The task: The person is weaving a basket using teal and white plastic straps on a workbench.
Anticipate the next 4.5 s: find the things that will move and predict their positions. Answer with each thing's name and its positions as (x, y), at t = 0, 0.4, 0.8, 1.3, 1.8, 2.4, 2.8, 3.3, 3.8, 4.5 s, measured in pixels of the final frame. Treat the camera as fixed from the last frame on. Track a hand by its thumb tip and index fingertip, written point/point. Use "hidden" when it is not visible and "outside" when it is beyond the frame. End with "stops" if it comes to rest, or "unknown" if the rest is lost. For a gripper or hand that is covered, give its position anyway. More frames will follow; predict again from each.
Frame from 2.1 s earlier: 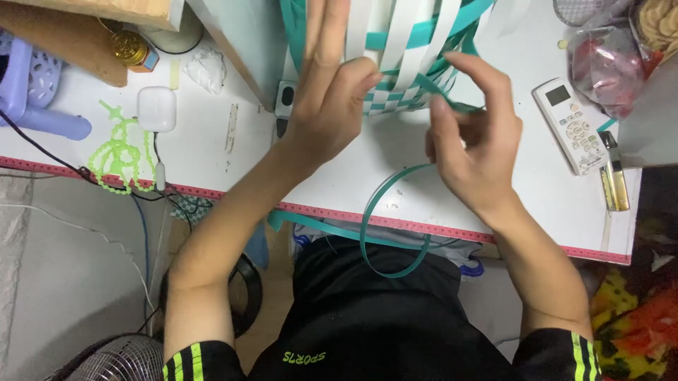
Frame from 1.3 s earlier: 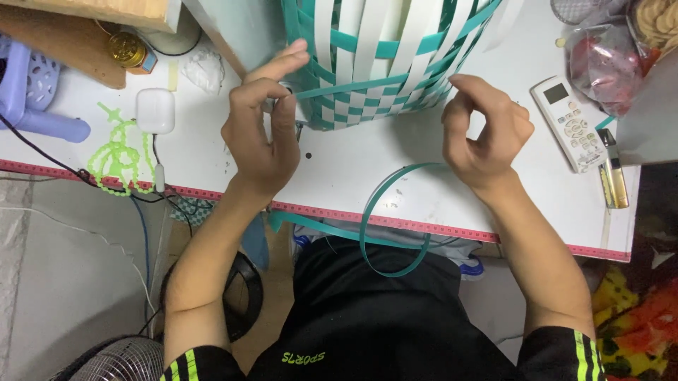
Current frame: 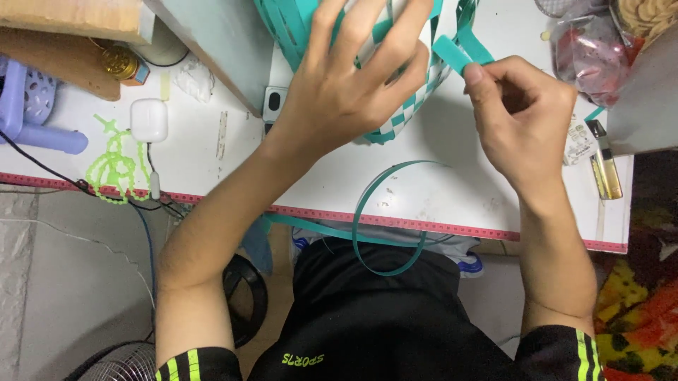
teal and white woven basket: (371, 53) (371, 52) (371, 52) (371, 52) (360, 58) (363, 52) (368, 54) (369, 57) (382, 57) (395, 54)
teal plastic weaving strap: (458, 55) (453, 48) (433, 44) (438, 34) (438, 47) (446, 42) (421, 51) (381, 95) (430, 96) (488, 66)
left hand: (413, 33)/(409, 45) (408, 33)/(407, 43) (400, 23)/(401, 28) (389, 29)/(393, 37) (380, 26)/(399, 13) (418, 36)/(408, 13) (398, 34)/(387, 48) (337, 111)/(340, 112) (379, 64)/(379, 71) (450, 72)/(440, 25)
right hand: (470, 67)/(471, 93) (465, 53)/(470, 78) (434, 49)/(433, 45) (460, 28)/(474, 57) (475, 47)/(477, 53) (453, 30)/(446, 50) (432, 37)/(447, 58) (447, 69)/(450, 49) (438, 99)/(446, 97) (520, 62)/(520, 69)

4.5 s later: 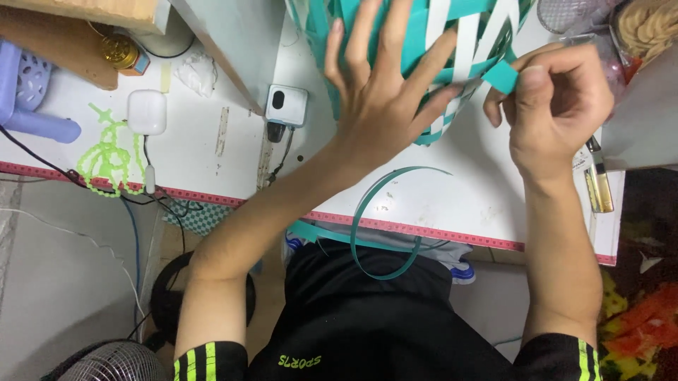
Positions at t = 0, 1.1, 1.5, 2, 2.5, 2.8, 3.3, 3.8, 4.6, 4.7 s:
teal and white woven basket: (408, 58) (414, 60) (414, 59) (416, 60) (413, 60) (413, 62) (417, 62) (417, 60) (424, 59) (424, 59)
teal plastic weaving strap: (500, 76) (481, 77) (478, 62) (453, 68) (438, 81) (426, 86) (418, 92) (422, 92) (445, 96) (445, 94)
left hand: (463, 80)/(454, 32) (437, 68)/(441, 75) (436, 66)/(443, 72) (416, 79)/(426, 69) (429, 74)/(416, 81) (403, 83)/(398, 89) (398, 90)/(399, 91) (390, 73)/(405, 75) (440, 42)/(439, 61) (371, 52)/(435, 66)
right hand: (534, 74)/(531, 81) (461, 83)/(463, 64) (478, 63)/(473, 57) (484, 57)/(477, 77) (465, 80)/(456, 61) (520, 80)/(500, 66) (433, 88)/(438, 71) (499, 82)/(493, 82) (449, 76)/(457, 90) (445, 84)/(461, 85)

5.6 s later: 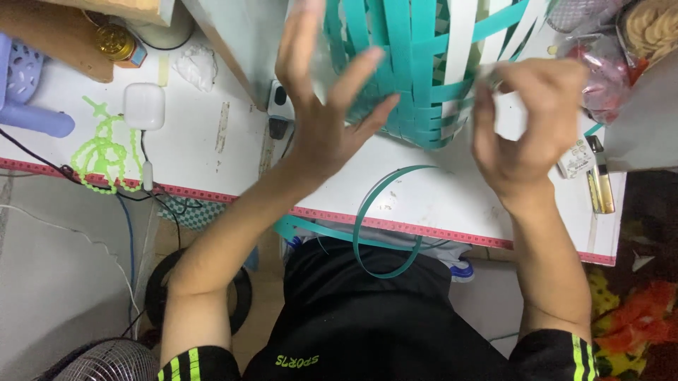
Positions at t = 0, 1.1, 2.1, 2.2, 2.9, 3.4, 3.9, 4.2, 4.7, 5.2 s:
teal and white woven basket: (426, 61) (420, 54) (396, 48) (395, 48) (405, 54) (404, 57) (410, 64) (406, 59) stops
left hand: (397, 79)/(376, 60) (346, 10)/outside (332, 37)/(331, 38) (320, 27)/(323, 33) (321, 24)/(322, 25) (328, 39)/(326, 34) (330, 38)/(315, 36) (304, 5)/outside outside outside
right hand: (492, 72)/(498, 69) (510, 72)/(550, 23) (503, 63)/(513, 37) (494, 70)/(486, 42) (465, 76)/(466, 77) (494, 56)/(490, 65) (497, 72)/(490, 68) (561, 56)/(552, 49) (530, 62)/(536, 32) (476, 101)/(466, 85)

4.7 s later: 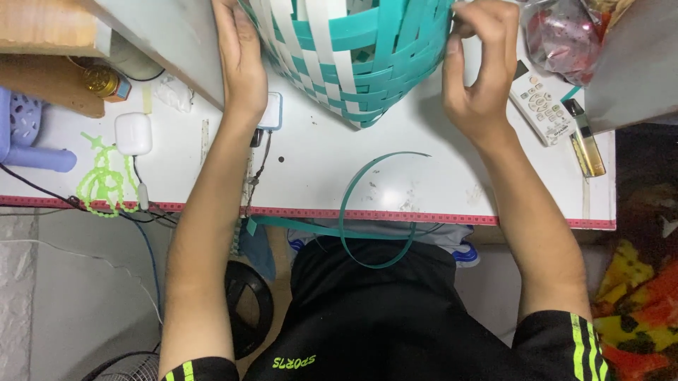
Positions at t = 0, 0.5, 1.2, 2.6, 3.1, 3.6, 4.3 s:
teal and white woven basket: (350, 53) (349, 53) (370, 49) (364, 46) (365, 48) (371, 49) (371, 52)
left hand: (237, 12)/outside (238, 9)/outside (280, 32)/(281, 37) (306, 62)/(312, 64) (324, 66)/(317, 76) (326, 58)/(302, 80) (317, 48)/(300, 56)
right hand: (461, 36)/(457, 7) (426, 83)/(404, 68) (429, 78)/(441, 50) (389, 78)/(377, 62) (398, 85)/(369, 80) (367, 112)/(355, 107) (335, 136)/(322, 134)

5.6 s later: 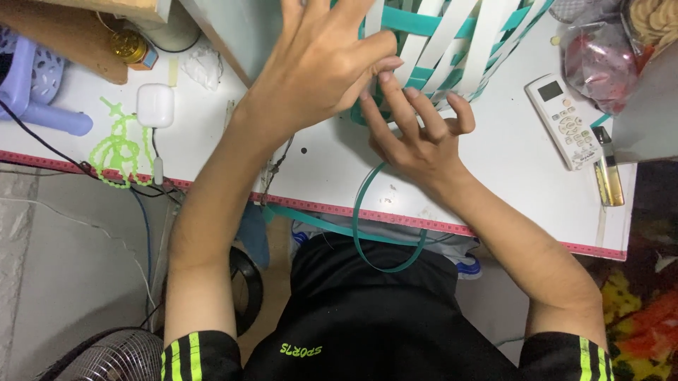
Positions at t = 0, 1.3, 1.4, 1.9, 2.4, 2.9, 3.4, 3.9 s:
left hand: (390, 34)/(365, 53) (311, 40)/(339, 16) (322, 52)/(333, 10) (370, 122)/outside (371, 77)/outside (379, 52)/(379, 7) (367, 43)/outside (363, 46)/(377, 7)
right hand: (393, 109)/(367, 95) (355, 111)/(356, 113) (361, 116)/(357, 116) (540, 68)/(553, 55) (544, 57)/(578, 10) (518, 56)/(545, 14) (536, 53)/(518, 27) (532, 76)/(515, 31)

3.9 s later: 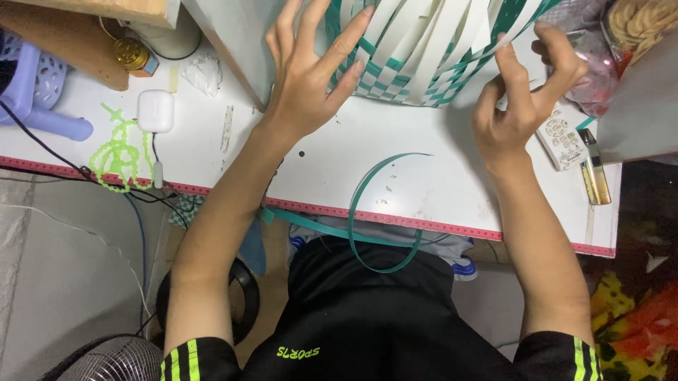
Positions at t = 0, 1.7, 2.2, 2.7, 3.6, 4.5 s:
teal and white woven basket: (426, 48) (427, 20) (430, 25) (436, 31) (427, 46) (419, 50)
right hand: (516, 81)/(498, 39) (506, 73)/(490, 36) (509, 73)/(488, 39) (514, 76)/(505, 40) (513, 55)/(552, 4) (501, 83)/(468, 61)

